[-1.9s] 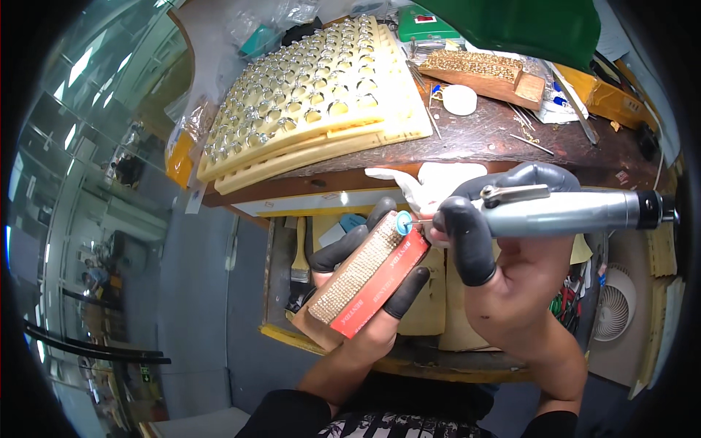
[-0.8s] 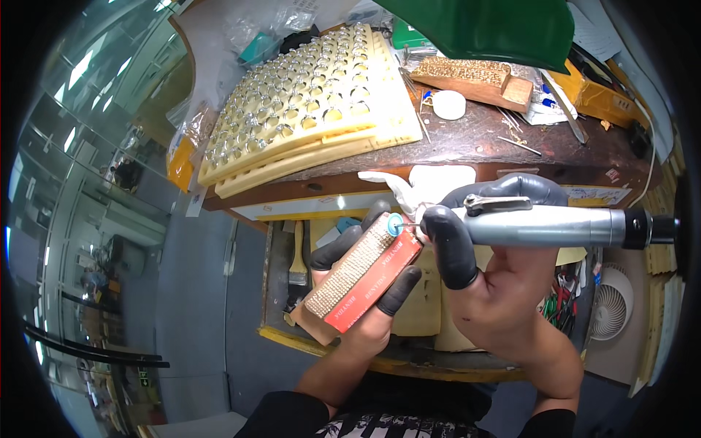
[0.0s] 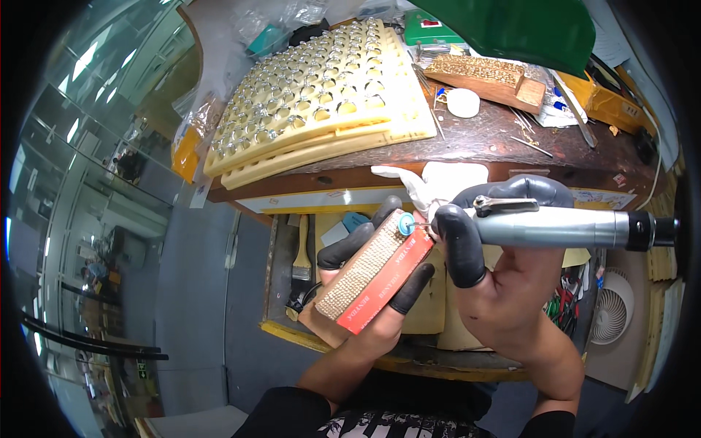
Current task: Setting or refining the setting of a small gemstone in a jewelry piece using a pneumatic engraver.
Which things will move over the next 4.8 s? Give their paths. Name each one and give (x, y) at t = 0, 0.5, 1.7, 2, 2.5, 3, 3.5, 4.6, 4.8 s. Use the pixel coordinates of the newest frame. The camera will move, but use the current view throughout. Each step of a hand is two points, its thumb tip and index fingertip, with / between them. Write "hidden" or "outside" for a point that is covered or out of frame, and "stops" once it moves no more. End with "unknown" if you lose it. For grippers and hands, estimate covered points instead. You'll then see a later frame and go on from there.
left hand: (419, 275)/(360, 229) (418, 272)/(399, 233) (421, 272)/(397, 233) (420, 272)/(400, 234) (420, 270)/(400, 233) (420, 273)/(399, 233) (420, 277)/(361, 227) stops

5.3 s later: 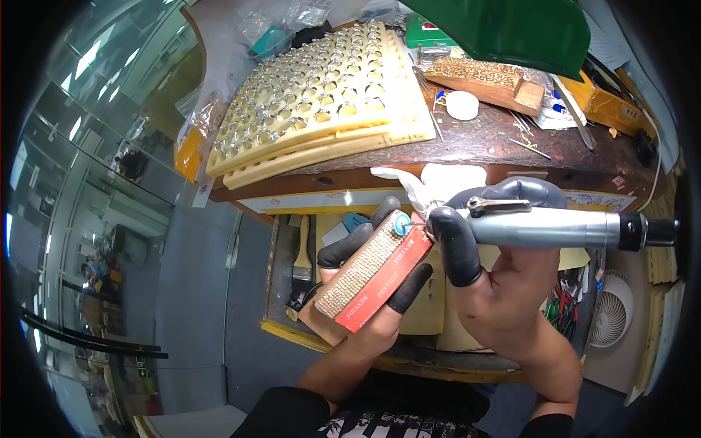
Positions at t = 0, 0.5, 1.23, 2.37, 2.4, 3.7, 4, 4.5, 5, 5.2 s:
left hand: (416, 278)/(361, 226) (417, 278)/(358, 230) (415, 275)/(384, 231) (418, 277)/(356, 231) (418, 277)/(356, 231) (417, 278)/(356, 233) (416, 278)/(355, 232) (416, 277)/(360, 229) (417, 275)/(356, 229) (421, 276)/(370, 227)

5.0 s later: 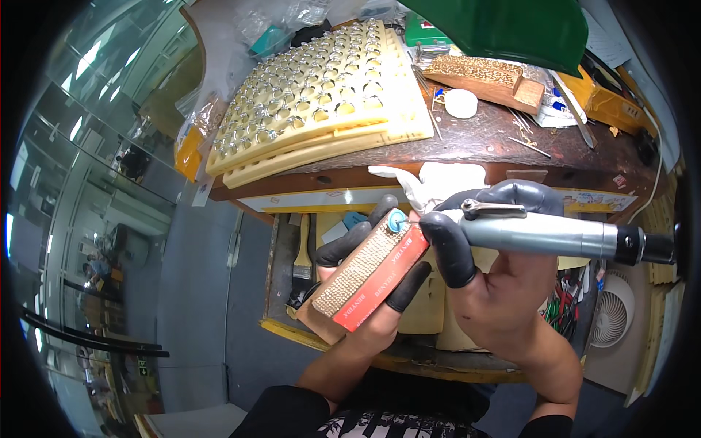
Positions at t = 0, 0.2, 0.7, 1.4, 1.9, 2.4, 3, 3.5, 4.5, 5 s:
left hand: (415, 275)/(354, 228) (418, 275)/(368, 226) (415, 277)/(381, 224) (419, 279)/(366, 221) (419, 273)/(362, 230) (416, 275)/(364, 225) (418, 276)/(375, 224) (418, 276)/(359, 226) stops

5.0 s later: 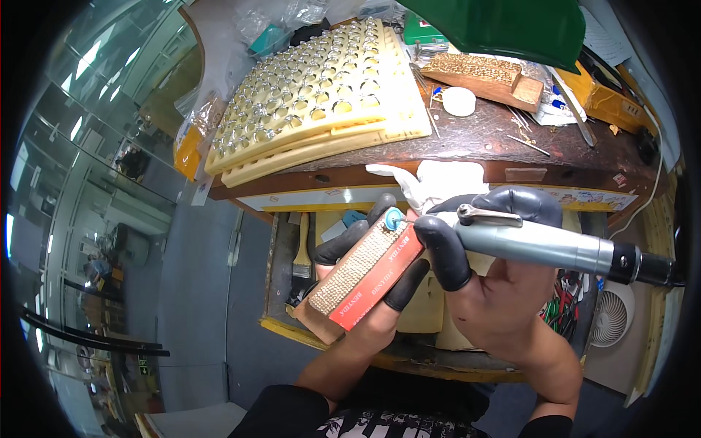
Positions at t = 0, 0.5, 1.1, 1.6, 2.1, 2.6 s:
left hand: (419, 273)/(359, 224) (420, 273)/(363, 219) (414, 269)/(356, 220) (419, 272)/(359, 224) (417, 273)/(374, 223) (420, 274)/(363, 221)

